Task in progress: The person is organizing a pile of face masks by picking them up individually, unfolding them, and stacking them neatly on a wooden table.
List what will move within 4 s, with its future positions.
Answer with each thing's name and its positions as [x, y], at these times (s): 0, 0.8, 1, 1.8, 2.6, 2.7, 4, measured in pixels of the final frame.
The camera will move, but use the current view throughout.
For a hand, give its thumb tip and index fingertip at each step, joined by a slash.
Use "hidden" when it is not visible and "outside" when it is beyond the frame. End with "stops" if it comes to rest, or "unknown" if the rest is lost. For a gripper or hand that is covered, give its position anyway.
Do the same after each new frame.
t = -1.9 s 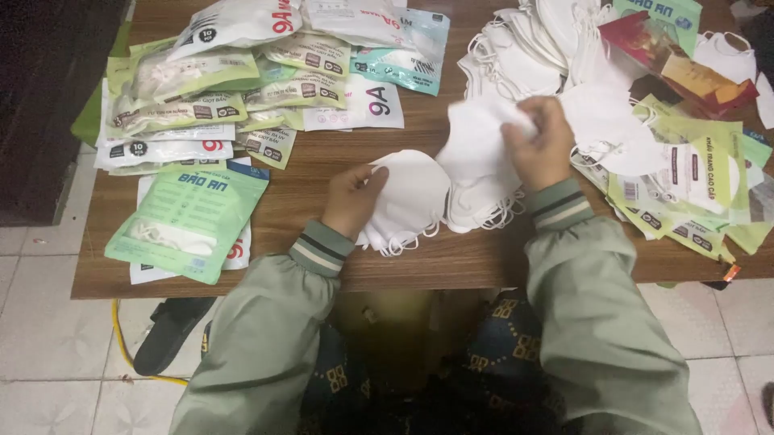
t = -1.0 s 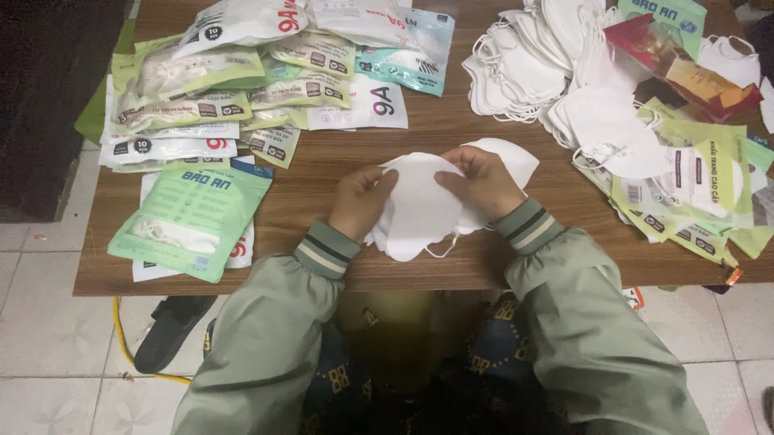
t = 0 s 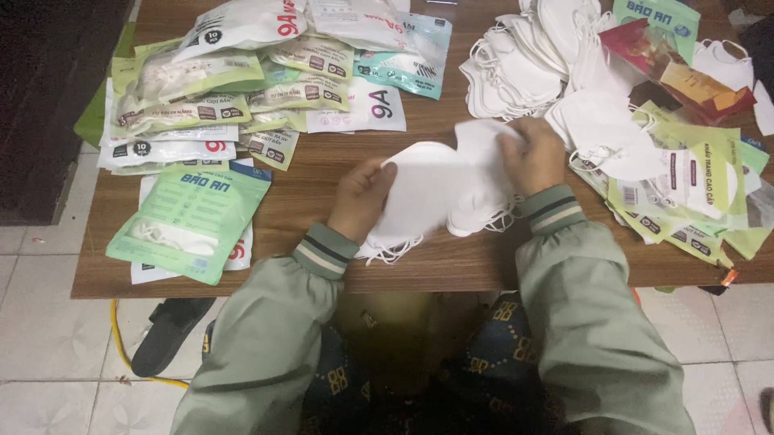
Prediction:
white folded face mask: [481, 167] [419, 201] [416, 199] [399, 189] [395, 189] [395, 189] hidden
white folded face mask: hidden [486, 180] [486, 180] [486, 180] [472, 172] [466, 179] [417, 200]
left hand: [387, 169]/[399, 164] [380, 164]/[395, 164] [399, 173]/[400, 159] [385, 180]/[402, 170] [395, 178]/[394, 171] [400, 177]/[397, 170] [384, 175]/[391, 180]
right hand: [508, 137]/[509, 127] [442, 173]/[442, 167] [437, 174]/[437, 168] [481, 169]/[496, 135] [492, 140]/[495, 131] [484, 145]/[487, 138] [499, 146]/[503, 140]

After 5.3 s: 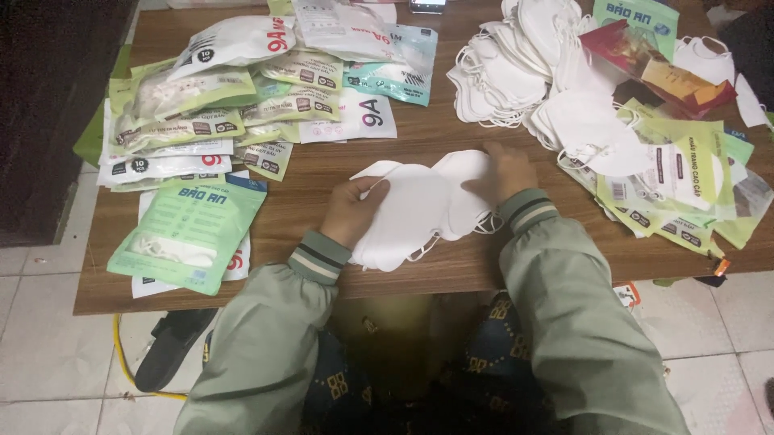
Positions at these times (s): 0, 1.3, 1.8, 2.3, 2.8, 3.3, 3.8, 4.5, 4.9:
stack of white face masks: [400, 213] [405, 213] [400, 215] [398, 216] [394, 200] [388, 200] [404, 204] [391, 202] [391, 204]
white folded face mask: [464, 190] [409, 212] [402, 215] [398, 216] [393, 200] [383, 200] hidden hidden hidden
white folded face mask: hidden hidden [460, 194] [460, 194] [459, 192] [445, 174] [408, 201] [392, 200] [391, 202]
left hand: [382, 182]/[387, 182] [383, 184]/[390, 186] [381, 184]/[388, 185] [382, 189]/[383, 188] [358, 172]/[367, 170] [364, 171]/[371, 164] [380, 177]/[387, 168] [374, 185]/[383, 165] [377, 186]/[385, 170]
right hand: [466, 181]/[485, 146] [438, 175]/[434, 168] [467, 188]/[481, 152] [464, 188]/[486, 149] [470, 180]/[479, 165] [467, 143]/[476, 132] [415, 176]/[439, 135] [473, 182]/[487, 156] [475, 179]/[484, 165]

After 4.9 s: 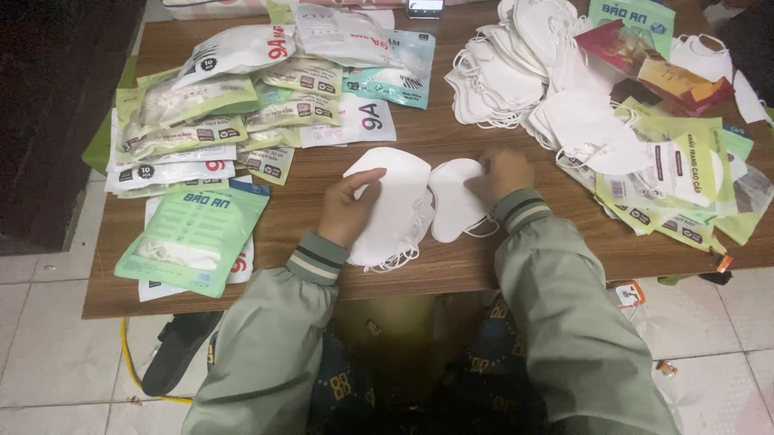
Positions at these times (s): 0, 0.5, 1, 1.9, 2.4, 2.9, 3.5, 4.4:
stack of white face masks: [389, 204] [387, 204] [398, 206] [395, 171] [395, 175] [388, 181] [399, 166] [400, 167]
white folded face mask: [457, 197] [467, 169] [410, 200] [397, 171] [396, 175] [390, 181] [400, 166] [401, 167]
left hand: [376, 187]/[384, 171] [375, 183]/[381, 170] [381, 182]/[387, 181] [362, 150]/[373, 154] [363, 158]/[373, 157] [354, 165]/[359, 163] [363, 159]/[364, 159] [365, 167]/[368, 171]
right hand: [474, 179]/[483, 165] [488, 140]/[491, 134] [428, 170]/[428, 164] [434, 160]/[439, 144] [428, 171]/[435, 151] [476, 229]/[460, 212] [539, 148]/[529, 136] [482, 175]/[482, 169]

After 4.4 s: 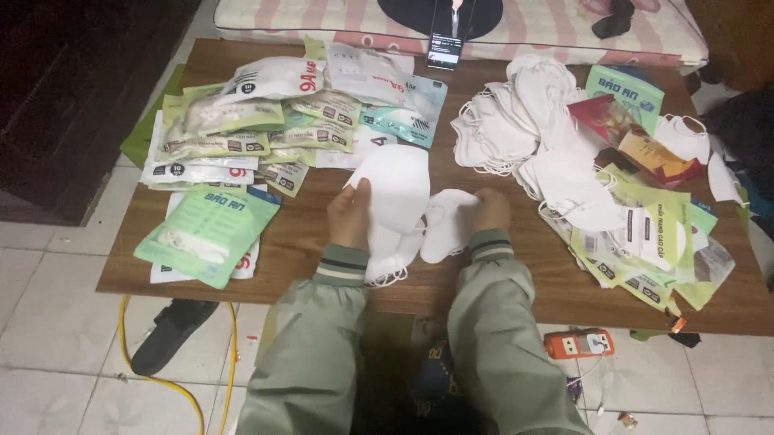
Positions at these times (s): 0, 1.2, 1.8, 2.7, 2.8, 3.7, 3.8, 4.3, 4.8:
stack of white face masks: [394, 186] [393, 196] [385, 193] [384, 193] [384, 193] [391, 200] [391, 199] [347, 165] [373, 181]
small pile of white face masks: [392, 254] [392, 254] [392, 254] [392, 254] [392, 254] [392, 254] [392, 254] [374, 238] [466, 197]
white folded face mask: [447, 222] [395, 194] [385, 192] [384, 191] [383, 192] hidden hidden hidden hidden
white folded face mask: hidden [438, 210] [438, 210] [441, 219] [444, 212] [393, 199] [393, 197] [346, 164] [372, 180]
left hand: [362, 181]/[365, 185] [368, 178]/[376, 186] [357, 175]/[362, 180] [356, 177]/[363, 184] [355, 176]/[361, 183] [373, 182]/[380, 185] [374, 181]/[378, 183] [313, 157]/[322, 155] [337, 164]/[344, 166]
right hand: [471, 205]/[472, 199] [457, 186]/[462, 182] [443, 206]/[462, 192] [448, 212]/[462, 204] [453, 204]/[463, 199] [398, 195]/[415, 175] [394, 195]/[414, 175] [346, 262]/[347, 240] [450, 217]/[452, 193]

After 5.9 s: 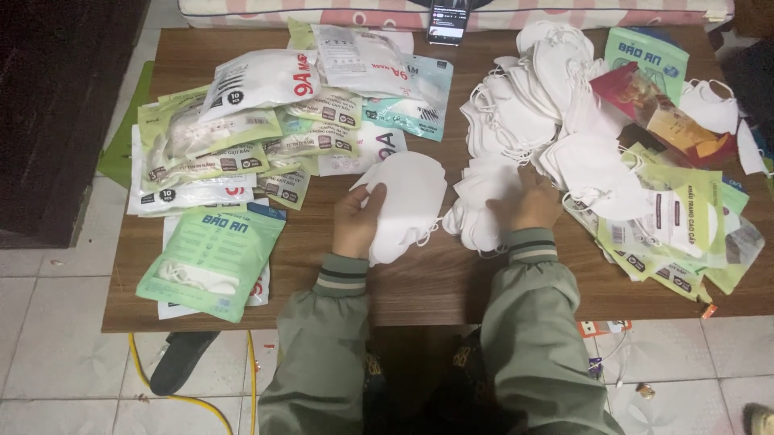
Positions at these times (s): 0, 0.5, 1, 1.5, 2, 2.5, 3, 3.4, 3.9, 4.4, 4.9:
white folded face mask: [491, 199] [491, 199] [488, 203] [440, 207] [420, 210] [410, 209] [410, 210] [410, 210] [409, 211] [400, 211] hidden
white folded face mask: hidden hidden hidden hidden hidden [484, 197] [484, 197] [484, 197] [480, 200] [452, 195] [412, 210]
left hand: [374, 185]/[381, 188] [372, 184]/[382, 187] [372, 184]/[382, 186] [382, 184]/[390, 187] [401, 193]/[400, 194] [399, 192]/[394, 190] [400, 192]/[394, 191] [400, 192]/[395, 191] [398, 193]/[391, 192] [394, 187]/[382, 188] [388, 190]/[391, 189]
right hand: [491, 203]/[519, 171] [493, 205]/[532, 174] [519, 185]/[524, 174] [477, 175]/[480, 169] [456, 182]/[457, 176] [480, 204]/[512, 174] [482, 203]/[515, 184] [481, 204]/[516, 186] [490, 200]/[506, 188] [455, 190]/[481, 166] [424, 195]/[450, 166]

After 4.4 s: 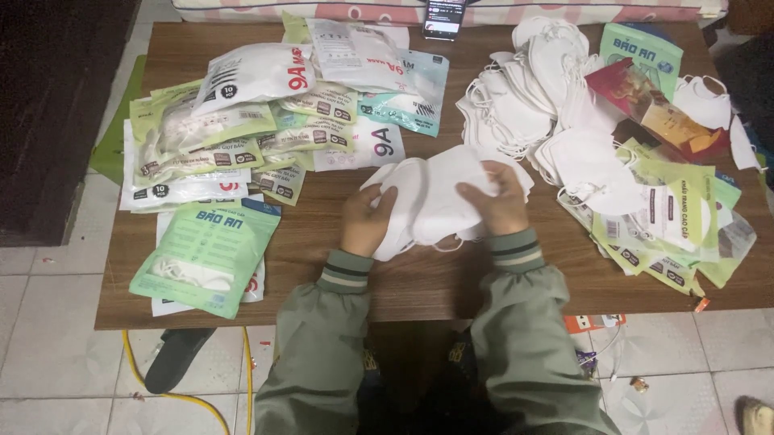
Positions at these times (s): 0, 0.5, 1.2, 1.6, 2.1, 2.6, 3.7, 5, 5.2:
white folded face mask: [450, 193] [410, 208] [407, 208] [406, 209] [398, 206] hidden hidden hidden hidden
white folded face mask: hidden [490, 191] [490, 191] [490, 191] [489, 183] [417, 214] [415, 214] [412, 211] [417, 214]
left hand: [392, 184]/[380, 185] [386, 188]/[389, 187] [387, 189]/[390, 186] [386, 188]/[388, 187] [383, 188]/[384, 186] [383, 189]/[382, 188] [346, 169]/[365, 161] [356, 163]/[361, 173] [384, 225]/[388, 172]
right hand: [453, 187]/[479, 164] [422, 192]/[448, 164] [483, 201]/[511, 179] [486, 203]/[507, 184] [506, 171]/[515, 167] [435, 187]/[442, 172] [414, 216]/[415, 207] [412, 213]/[427, 187] [418, 215]/[431, 188]

